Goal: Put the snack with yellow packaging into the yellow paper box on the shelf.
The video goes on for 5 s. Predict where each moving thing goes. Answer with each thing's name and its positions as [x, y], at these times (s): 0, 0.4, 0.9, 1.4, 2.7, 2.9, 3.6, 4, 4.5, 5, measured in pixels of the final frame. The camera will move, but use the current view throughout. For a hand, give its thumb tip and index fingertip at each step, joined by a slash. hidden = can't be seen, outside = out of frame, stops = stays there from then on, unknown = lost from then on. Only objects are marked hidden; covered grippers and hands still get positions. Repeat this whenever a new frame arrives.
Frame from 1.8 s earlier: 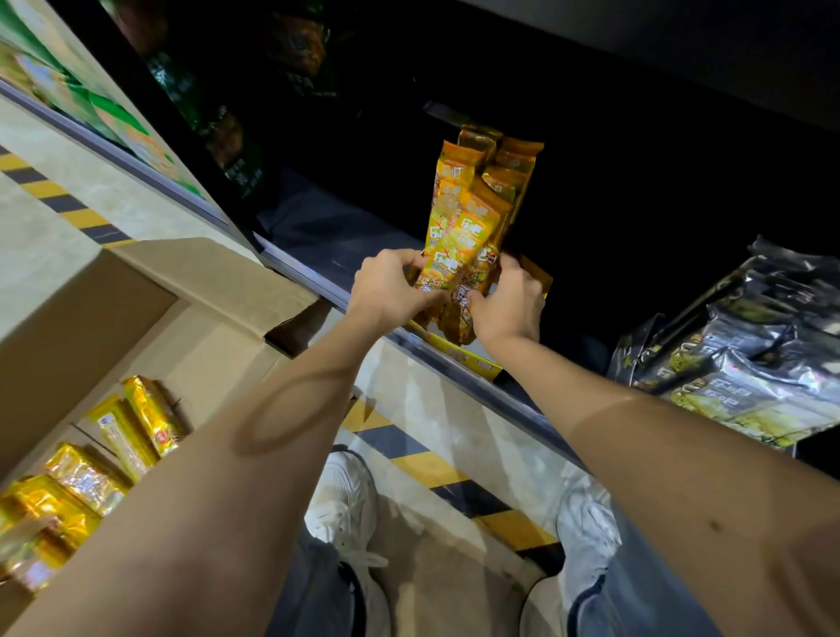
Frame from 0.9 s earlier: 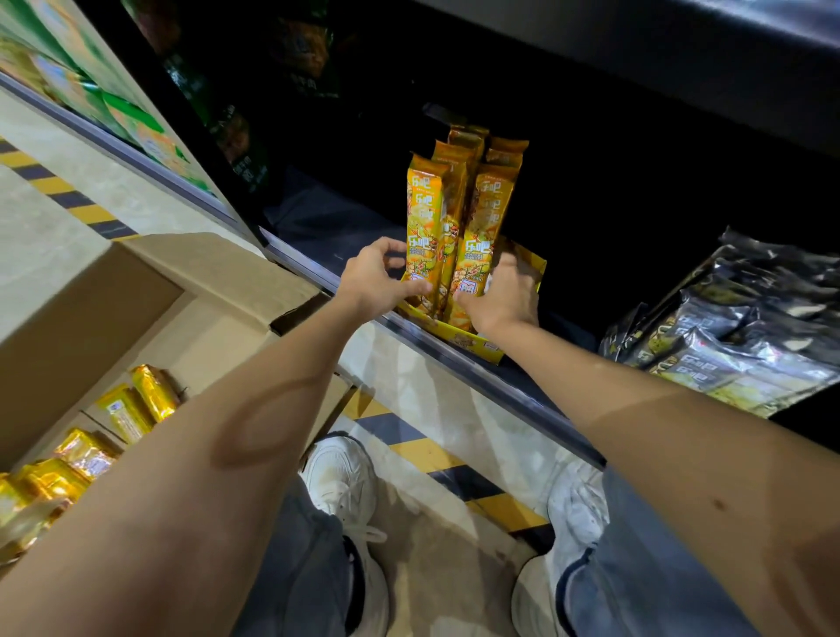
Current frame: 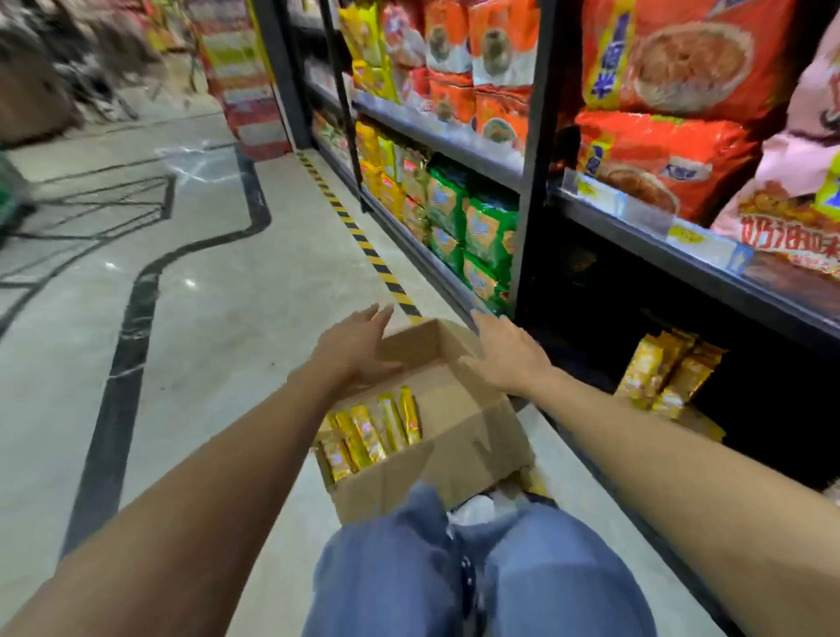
yellow snack packet: [391, 423] [391, 423] [391, 423] [391, 430] [371, 379] [368, 358] [452, 360] [588, 367] [679, 364] [671, 397]
yellow snack packet: [409, 415] [409, 415] [410, 424] [406, 426] [413, 368] [412, 354] [499, 364] [640, 394] [730, 394] [713, 415]
left hand: [404, 363]/[390, 296] [389, 398]/[370, 356] [404, 422]/[376, 400] [407, 426]/[385, 419] [368, 373]/[380, 371] [382, 351]/[382, 350] [459, 361]/[458, 345] [583, 371]/[587, 346] [671, 375]/[671, 359] [665, 406]/[657, 392]
right hand: [454, 354]/[473, 302] [413, 386]/[421, 364] [406, 420]/[422, 413] [403, 427]/[411, 426] [391, 368]/[406, 363] [389, 352]/[406, 349] [477, 367]/[494, 344] [617, 404]/[631, 374] [705, 400]/[727, 386] [695, 412]/[722, 427]

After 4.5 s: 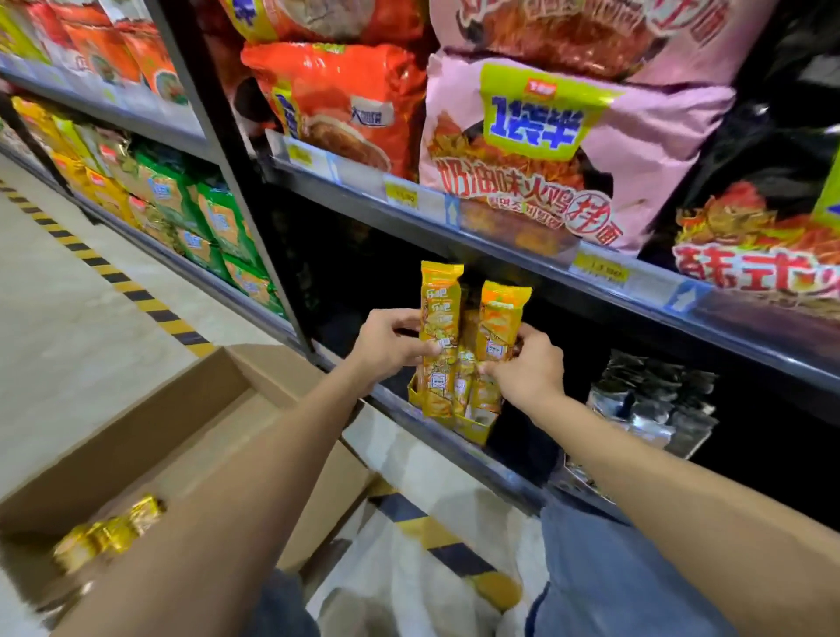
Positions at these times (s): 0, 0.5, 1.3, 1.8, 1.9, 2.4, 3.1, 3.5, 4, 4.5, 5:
yellow snack packet: [440, 339] [459, 360] [469, 351] [456, 349] stops
yellow snack packet: [493, 351] [504, 363] [500, 361] [497, 361] [498, 360] [498, 360] [501, 332] stops
yellow snack packet: [108, 596] [108, 596] [108, 596] [108, 596] [108, 596] [108, 596] [108, 596] [108, 596] [93, 582] [78, 568] [94, 571]
left hand: [439, 350]/[437, 330] [459, 369]/[451, 354] [476, 368]/[461, 361] [466, 364]/[451, 361] [466, 364]/[449, 360] [462, 362]/[442, 347] [314, 410]/[274, 326] outside [35, 602]/outside [134, 578]/[76, 555] [112, 587]/[91, 572]
right hand: [476, 364]/[490, 343] [485, 363]/[509, 367] [477, 363]/[508, 358] [482, 362]/[498, 355] [484, 362]/[500, 354] [488, 357]/[509, 364] [362, 393]/[378, 311] [73, 547]/[80, 425] [61, 541]/[63, 471] [146, 558]/[165, 514] [162, 573]/[178, 550]

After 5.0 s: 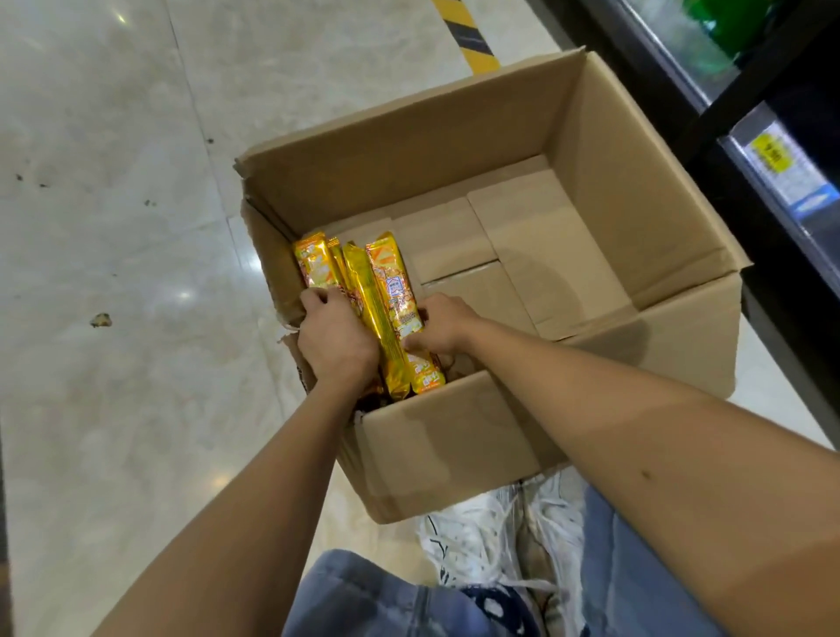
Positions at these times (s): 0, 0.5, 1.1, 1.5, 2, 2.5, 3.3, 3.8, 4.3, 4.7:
yellow snack packet: [403, 310] [414, 307] [421, 291] [477, 157] hidden hidden outside outside outside outside
yellow snack packet: [333, 299] [358, 310] [381, 297] [341, 170] hidden hidden hidden outside outside outside
left hand: [351, 331]/[330, 299] [396, 326]/[351, 283] [408, 318]/[363, 277] [394, 202]/[324, 146] unknown
right hand: [398, 344]/[411, 324] [422, 324]/[429, 303] [408, 310]/[418, 287] [477, 193]/[490, 154] unknown

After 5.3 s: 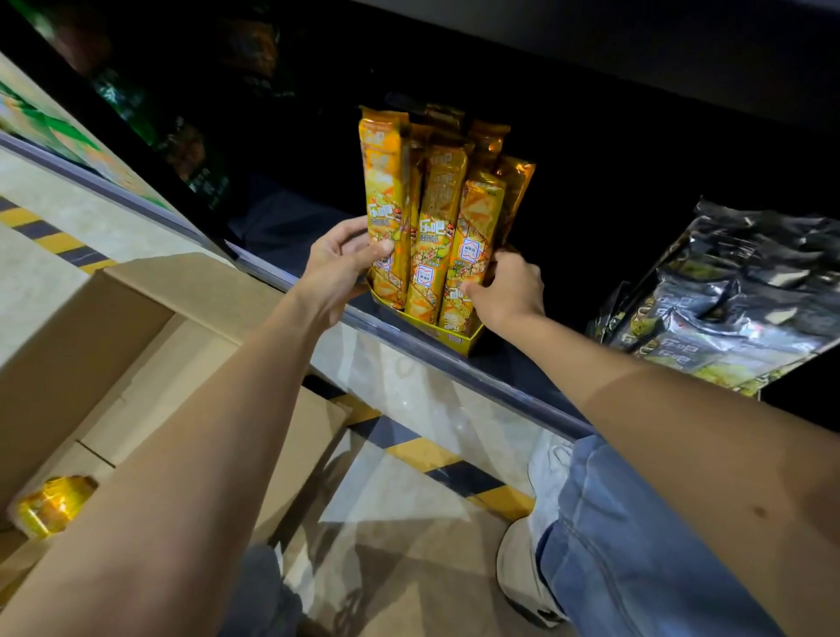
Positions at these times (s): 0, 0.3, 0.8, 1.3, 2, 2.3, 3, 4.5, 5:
yellow snack packet: [470, 253] [472, 254] [480, 253] [481, 240] [481, 240] hidden hidden hidden hidden
yellow snack packet: outside outside outside outside outside outside [111, 520] hidden hidden
yellow snack packet: outside outside outside outside outside outside [93, 535] hidden hidden
left hand: [390, 245]/[389, 223] [397, 251]/[401, 234] [396, 261]/[403, 242] [344, 278]/[318, 227] outside outside [71, 531]/[73, 518] unknown
right hand: [461, 276]/[476, 261] [462, 275]/[487, 261] [474, 277]/[491, 267] [419, 305]/[459, 254] outside outside [82, 536]/[108, 497] unknown

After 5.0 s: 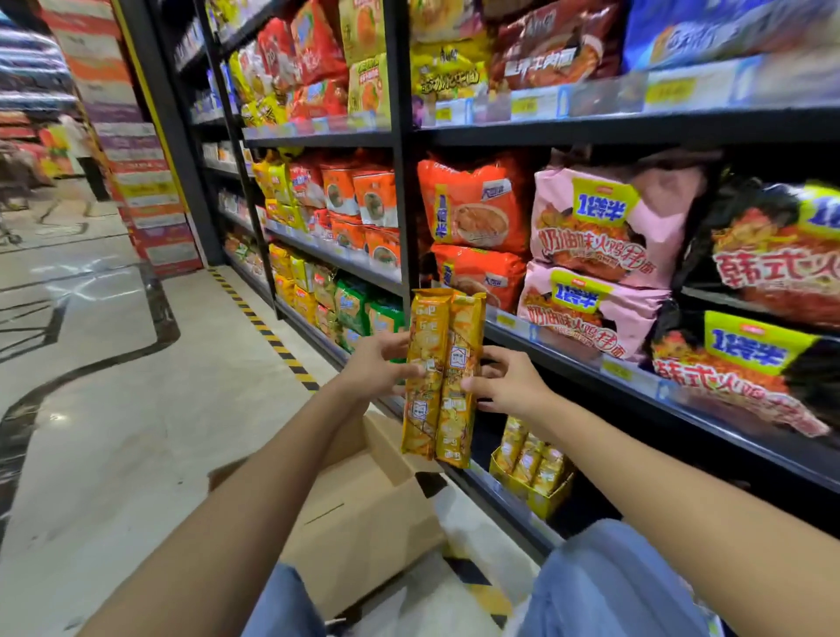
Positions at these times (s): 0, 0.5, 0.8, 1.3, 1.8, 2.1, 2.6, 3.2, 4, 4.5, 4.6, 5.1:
yellow snack packet: [509, 447] [509, 447] [509, 447] [509, 447] [509, 447] [509, 447] [509, 447] [511, 419] [513, 432] [518, 438] stops
yellow snack packet: [459, 380] [520, 405] [530, 417] [551, 436] [548, 443] [549, 441] [550, 438] [544, 434] [551, 447] [548, 445] [549, 447] [552, 451]
yellow snack packet: [424, 373] [491, 399] [507, 410] [524, 422] [534, 428] [530, 426] [531, 427] [535, 430] [539, 446] stops
left hand: [425, 372]/[433, 347] [497, 401]/[504, 388] [520, 415]/[518, 401] [536, 427]/[522, 416] [544, 433]/[526, 424] [543, 434]/[520, 418] [529, 429]/[499, 401] [519, 461]/[531, 444] [512, 476]/[524, 448] [520, 466]/[535, 441] stops
right hand: [456, 380]/[461, 352] [514, 413]/[519, 387] [530, 428]/[535, 408] [549, 439]/[564, 435] [548, 446]/[564, 444] [544, 443]/[569, 444] [520, 441]/[546, 451] [517, 448]/[527, 445] [516, 467]/[552, 450] [524, 457]/[529, 447] [522, 460]/[532, 446] [526, 467]/[538, 444]

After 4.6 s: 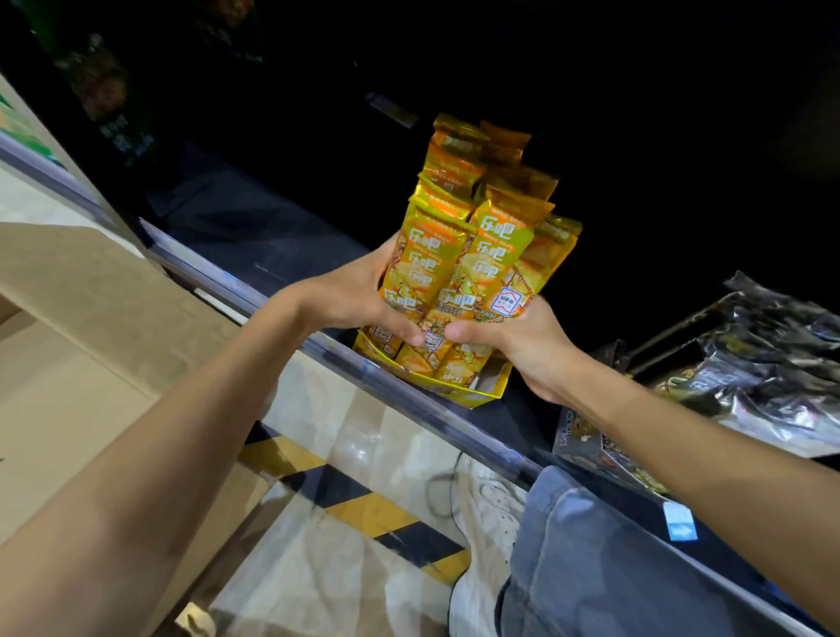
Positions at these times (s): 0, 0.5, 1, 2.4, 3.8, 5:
yellow snack packet: [415, 276] [418, 283] [415, 280] [403, 290] [418, 279] [409, 303]
yellow snack packet: [509, 302] [515, 311] [509, 302] [505, 327] [508, 320] [518, 335]
yellow snack packet: [471, 282] [476, 289] [471, 285] [457, 305] [471, 303] [467, 312]
left hand: [427, 347]/[439, 268] [430, 359]/[441, 274] [442, 324]/[446, 255] [428, 341]/[442, 279] [420, 343]/[443, 273] [446, 379]/[354, 242]
right hand: [442, 339]/[452, 288] [445, 343]/[474, 288] [475, 308]/[457, 285] [442, 342]/[466, 262] [441, 358]/[506, 296] [482, 407]/[579, 322]

